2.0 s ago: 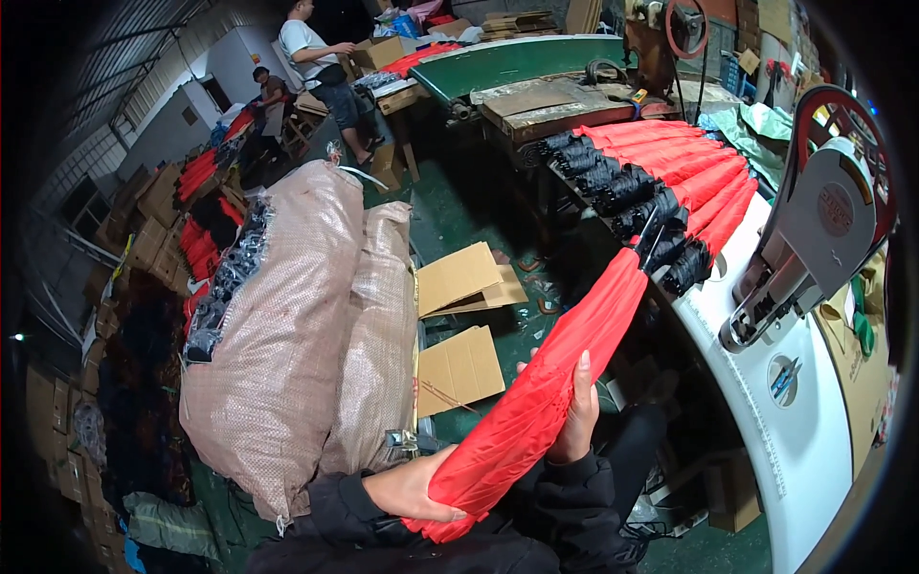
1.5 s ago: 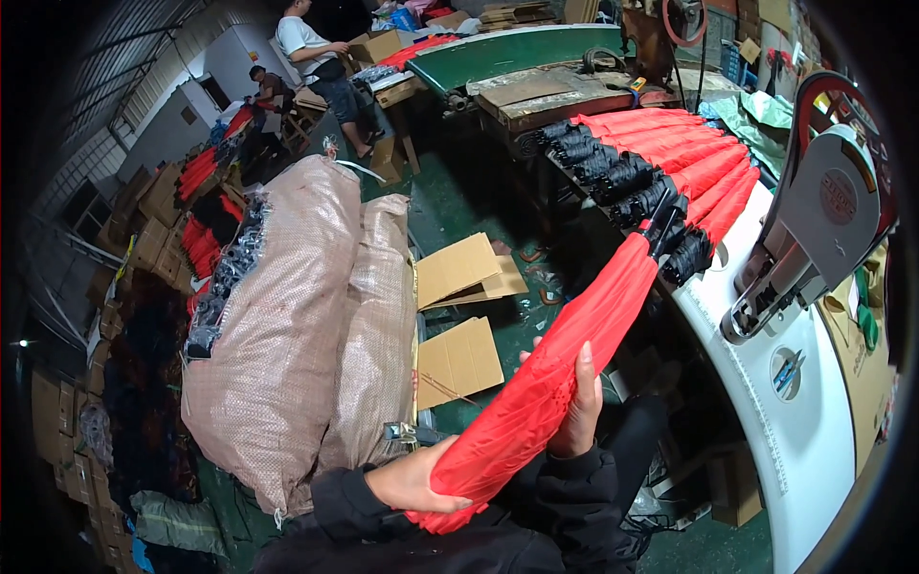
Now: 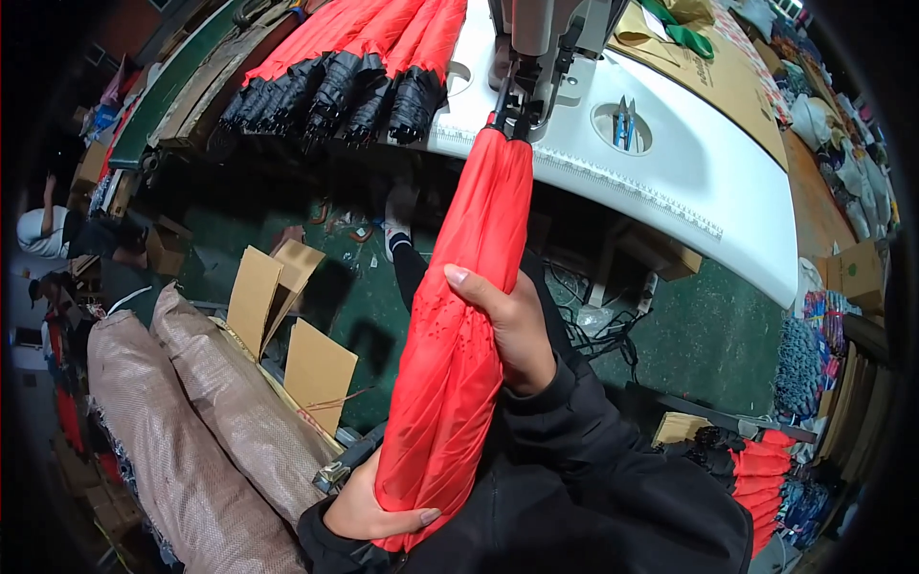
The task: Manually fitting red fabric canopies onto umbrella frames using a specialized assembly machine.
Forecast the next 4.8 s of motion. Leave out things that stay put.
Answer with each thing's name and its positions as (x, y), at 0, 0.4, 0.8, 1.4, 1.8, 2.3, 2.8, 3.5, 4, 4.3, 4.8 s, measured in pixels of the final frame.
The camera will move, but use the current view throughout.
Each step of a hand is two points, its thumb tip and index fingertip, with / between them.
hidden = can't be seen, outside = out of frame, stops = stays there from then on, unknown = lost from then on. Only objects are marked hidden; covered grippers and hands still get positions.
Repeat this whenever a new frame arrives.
pair of red folded umbrellas: (459, 330) (460, 335) (459, 335) (475, 351) (483, 351) (486, 357) (486, 359) (388, 404) (271, 399) (184, 341) (156, 282)
right hand: (459, 267)/(449, 262) (457, 263)/(445, 256) (459, 261)/(447, 255) (467, 293)/(467, 269) (481, 278)/(478, 257) (480, 280)/(475, 260) (483, 277)/(475, 260) (397, 354)/(396, 342) (305, 320)/(303, 295) (411, 324)/(404, 317) (460, 329)/(459, 325)

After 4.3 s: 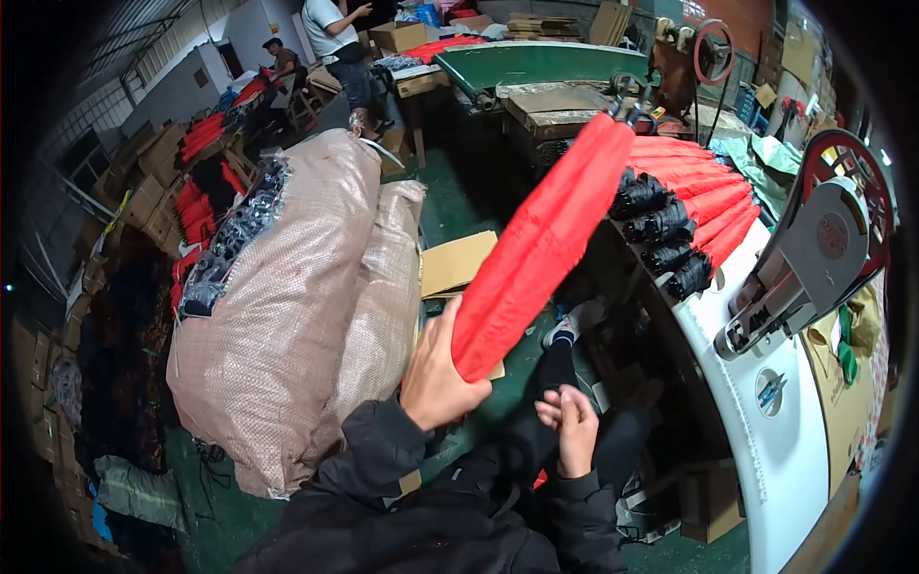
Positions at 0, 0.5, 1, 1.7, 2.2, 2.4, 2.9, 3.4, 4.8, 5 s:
pair of red folded umbrellas: (531, 258) (572, 220) (587, 172) (691, 159) (672, 151) stops
left hand: (481, 376)/(456, 296) (500, 334)/(472, 247) (528, 254)/(505, 178) (654, 172)/(645, 114) (586, 208)/(575, 189) (559, 179)/(541, 176) (552, 154)/(535, 156) (548, 159)/(556, 159) (578, 435)/(585, 437) (582, 425)/(585, 429)
right hand: (567, 395)/(561, 386) (554, 431)/(555, 428) (545, 434)/(554, 428) (550, 437)/(577, 431) (550, 438)/(577, 430) (549, 438)/(576, 430) (550, 436)/(579, 429) (544, 431)/(580, 424) (608, 468)/(613, 460) (606, 535)/(612, 527)

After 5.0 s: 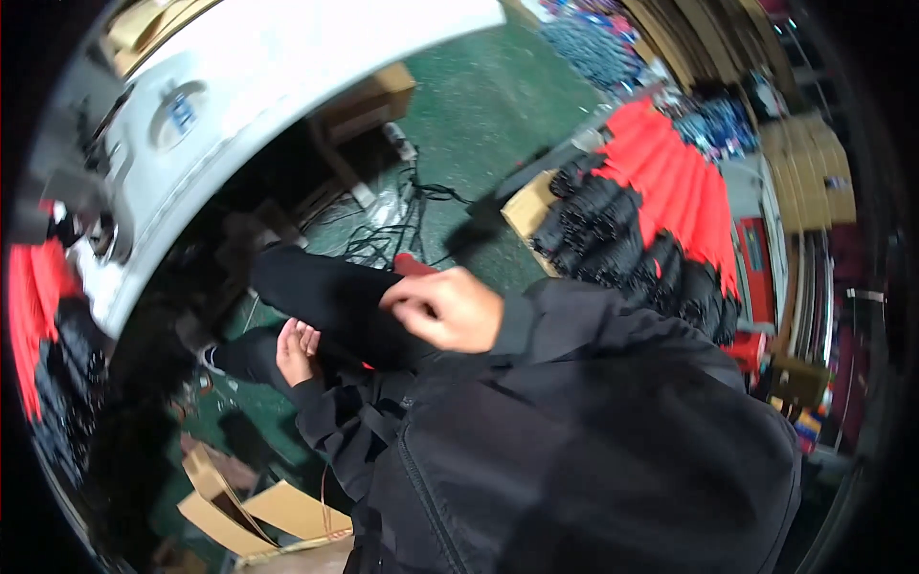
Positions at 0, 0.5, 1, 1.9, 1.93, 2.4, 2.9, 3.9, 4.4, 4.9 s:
pair of red folded umbrellas: hidden (655, 176) (624, 150) (634, 153) (645, 143) (639, 136) (660, 132) outside (137, 545) (113, 460)
left hand: (289, 329)/(293, 318) (286, 317)/(292, 308) (282, 330)/(290, 316) (294, 338)/(292, 325) (295, 336)/(293, 322) (297, 328)/(297, 315) (295, 321)/(293, 307) (274, 428)/(267, 404) (260, 471)/(223, 472) (275, 453)/(231, 445)
right hand: (407, 313)/(393, 304) (642, 165)/(658, 167) (618, 158)/(628, 138) (614, 153)/(617, 175) (618, 149)/(620, 170) (621, 135)/(625, 132) (645, 98)/(628, 104) (470, 194)/(637, 60) (292, 437)/(209, 444) (182, 466)/(161, 439)

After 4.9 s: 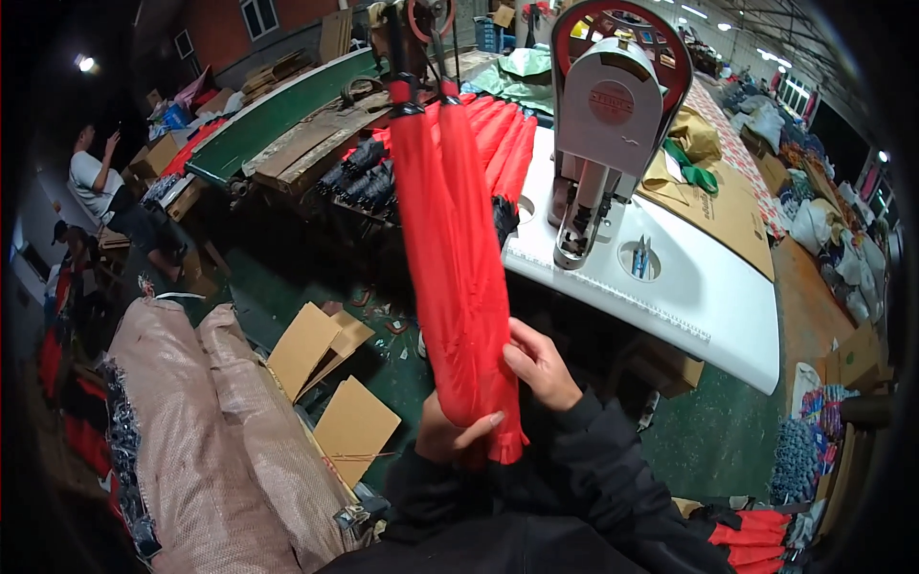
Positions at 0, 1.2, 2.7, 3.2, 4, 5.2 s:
pair of red folded umbrellas: (457, 273) (501, 300) (504, 394) (509, 390) (509, 396) (519, 400)
left hand: (495, 415)/(485, 379) (529, 439)/(513, 401) outside/(447, 514) (473, 543)/(464, 476) (472, 547)/(463, 482) (482, 543)/(477, 484)
right hand: (506, 348)/(487, 323) (494, 402)/(484, 361) (495, 379)/(494, 367) (525, 342)/(516, 337) (524, 349)/(515, 342) (537, 352)/(531, 344)

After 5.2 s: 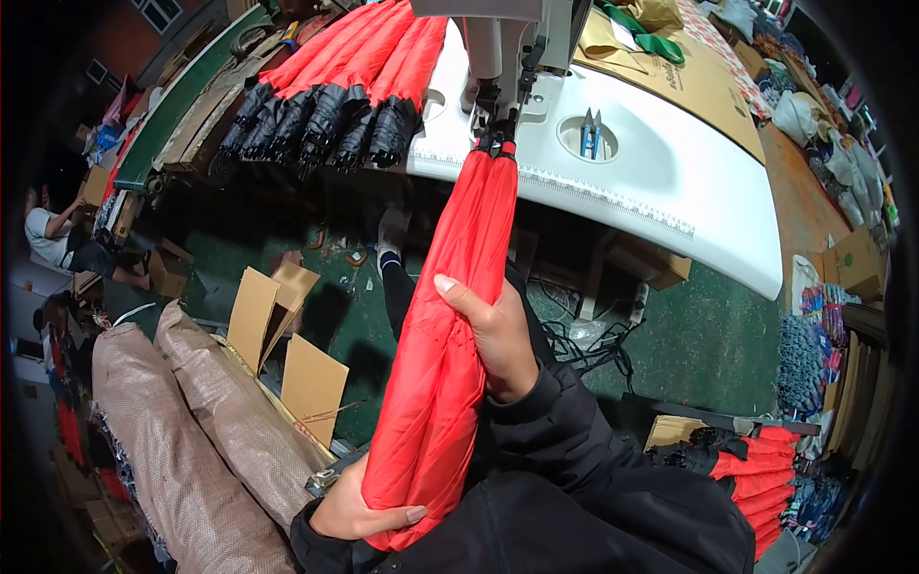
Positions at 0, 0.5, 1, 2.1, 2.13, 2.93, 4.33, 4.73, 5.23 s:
pair of red folded umbrellas: (442, 339) (443, 347) (399, 362) (315, 73) stops
left hand: (426, 516)/(416, 444) (430, 521)/(420, 451) (427, 518)/(368, 455) (321, 145)/(291, 99) (349, 174)/(334, 124) (242, 165)/(240, 186) (254, 123)/(247, 150) unknown
right hand: (447, 278)/(446, 266) (441, 303)/(440, 287) (382, 325)/(387, 308) (446, 364)/(443, 359) (447, 362)/(445, 358) (451, 369)/(447, 364) (451, 369)/(448, 364) stops

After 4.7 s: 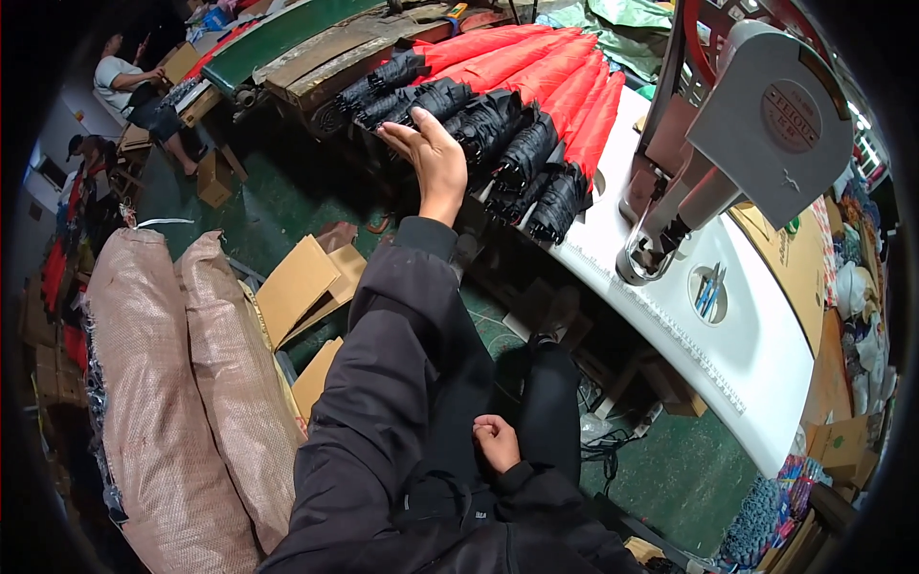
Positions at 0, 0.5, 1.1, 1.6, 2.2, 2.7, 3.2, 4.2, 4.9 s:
right hand: (475, 427)/(475, 421) (479, 428)/(482, 423) (478, 424)/(485, 422) (480, 423)/(486, 421) (478, 425)/(485, 422) (490, 424)/(498, 422) (479, 425)/(486, 424) stops

